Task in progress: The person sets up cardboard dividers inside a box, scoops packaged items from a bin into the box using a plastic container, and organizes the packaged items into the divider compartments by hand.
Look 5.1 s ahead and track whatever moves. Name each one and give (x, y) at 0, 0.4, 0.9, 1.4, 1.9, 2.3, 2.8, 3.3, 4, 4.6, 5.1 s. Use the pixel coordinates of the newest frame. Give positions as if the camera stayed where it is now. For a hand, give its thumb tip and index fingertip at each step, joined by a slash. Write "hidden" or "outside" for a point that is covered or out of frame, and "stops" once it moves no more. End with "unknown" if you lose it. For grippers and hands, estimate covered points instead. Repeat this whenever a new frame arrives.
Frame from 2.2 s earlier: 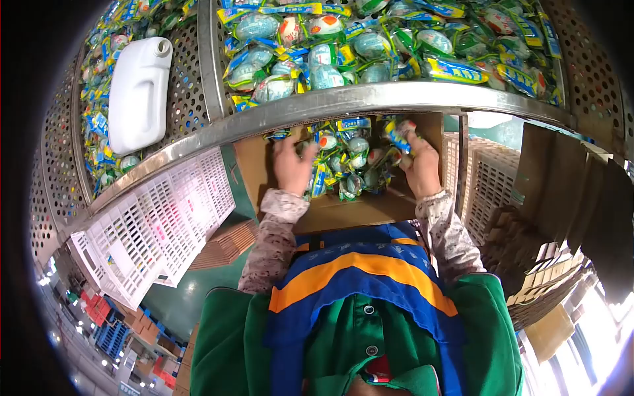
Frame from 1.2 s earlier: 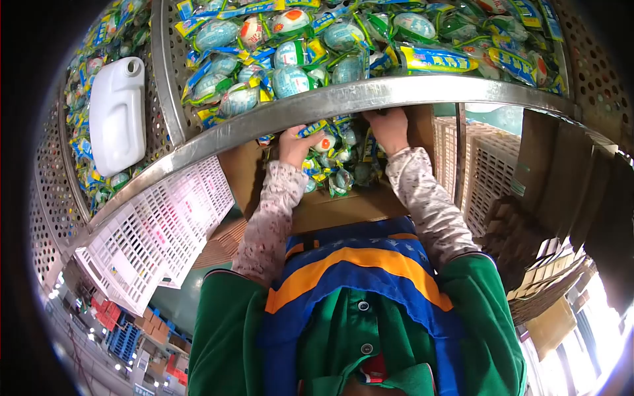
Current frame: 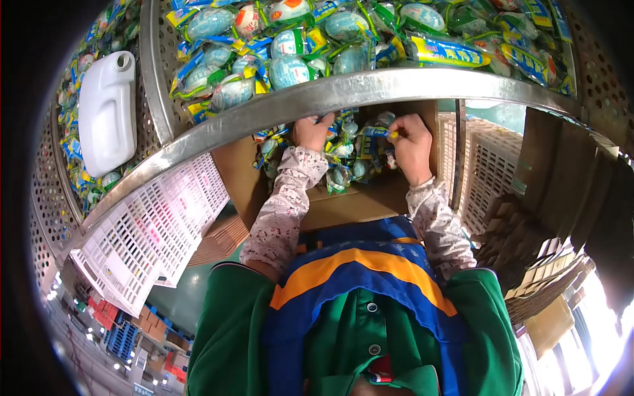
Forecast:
left hand: (333, 113)/(324, 112) (326, 147)/(319, 136) (334, 126)/(336, 121) (362, 127)/(367, 110) (373, 154)/(384, 140) (328, 156)/(324, 135) (343, 156)/(329, 141) (351, 163)/(343, 151) (310, 131)/(312, 142) (365, 226)/(365, 160) (318, 194)/(306, 86)
right hand: (390, 130)/(392, 127) (389, 137)/(387, 127) (362, 130)/(367, 124) (401, 143)/(398, 131) (383, 120)/(383, 114) (353, 159)/(351, 128) (374, 129)/(374, 120) (361, 120)/(363, 114) (353, 133)/(349, 126) (345, 154)/(350, 146) (343, 179)/(347, 176)

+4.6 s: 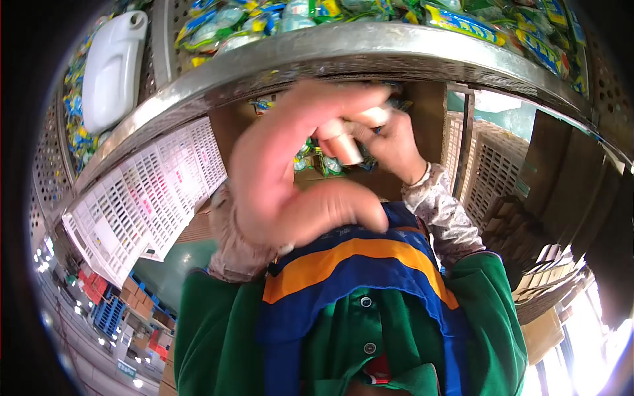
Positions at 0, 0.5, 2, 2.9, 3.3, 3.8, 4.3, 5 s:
left hand: (364, 186)/(370, 109) (312, 97)/(316, 6) (336, 138)/(324, 129) (319, 123)/(317, 134) (342, 166)/(337, 151) (334, 169)/(341, 164) (378, 162)/(376, 152) (380, 144)/(373, 135)
right hand: (348, 127)/(354, 120) (343, 153)/(347, 150) (371, 143)/(366, 134) (379, 152)/(371, 145) (362, 149)/(359, 145) (395, 141)/(397, 132) (388, 134)/(386, 113) (393, 118)/(397, 117)

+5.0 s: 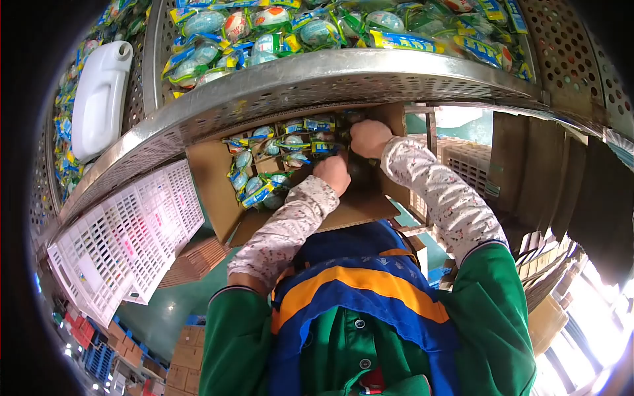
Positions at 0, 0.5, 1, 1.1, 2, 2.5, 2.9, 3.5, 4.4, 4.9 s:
left hand: (346, 169)/(339, 162) (352, 205)/(352, 198) (325, 187)/(333, 172) (277, 187)/(274, 166) (362, 174)/(364, 167) (267, 190)/(263, 177) (271, 202)/(268, 177) (278, 206)/(279, 199) (227, 46)/outside outside
right hand: (355, 142)/(359, 142) (359, 153)/(352, 141) (354, 151)/(355, 139) (355, 149)/(356, 140) (354, 141)/(357, 131) (316, 179)/(313, 168) (299, 190)/(286, 177) (300, 185)/(306, 180) (303, 189)/(305, 176) (314, 176)/(312, 171)

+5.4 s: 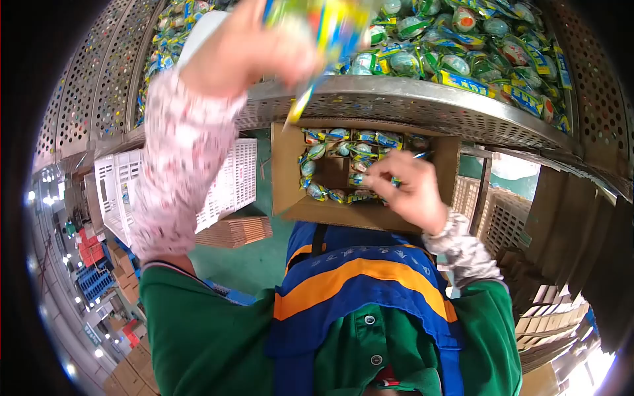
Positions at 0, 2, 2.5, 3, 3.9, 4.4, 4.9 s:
packaged egg in green wrapper: hidden hidden (337, 179) (311, 170) hidden hidden hidden

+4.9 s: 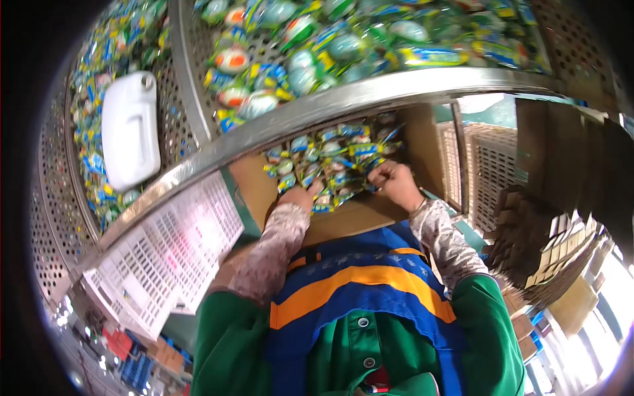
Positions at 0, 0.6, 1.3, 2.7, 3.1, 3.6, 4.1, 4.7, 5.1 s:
flat cardboard sheet: hidden hidden hidden hidden (367, 133) (324, 192) (339, 174) (343, 166) (349, 180)
cardboard grid divider: hidden hidden hidden (557, 285) (549, 276) (573, 304) (478, 212) (411, 200) (398, 199)
left hand: (320, 183)/(302, 200) (490, 218)/(488, 207) unknown

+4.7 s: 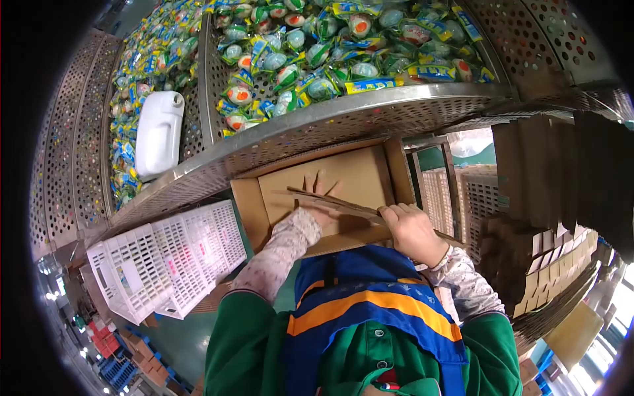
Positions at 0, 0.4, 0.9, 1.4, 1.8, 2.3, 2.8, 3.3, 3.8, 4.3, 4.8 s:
cardboard grid divider: (371, 214) (361, 214) (326, 163) (323, 165) (320, 165) (322, 178) (326, 197) (322, 197) (318, 196) (313, 202) (313, 202)
left hand: (336, 216)/(338, 186) (325, 216)/(321, 207) (294, 179)/(286, 175) (292, 181)/(284, 176) (295, 185)/(290, 166) (311, 197)/(310, 193) (289, 207)/(277, 205) (315, 208)/(312, 180) (317, 206)/(315, 181) (113, 178)/(107, 176) (122, 142)/(123, 141)
right hand: (393, 227)/(384, 212) (376, 219)/(369, 210) (364, 169)/(366, 160) (362, 167)/(363, 159) (369, 172)/(364, 160) (366, 181)/(370, 159) (334, 232)/(329, 218) (333, 206)/(327, 173) (331, 201)/(324, 172) (191, 208)/(180, 191) (165, 133)/(165, 136)

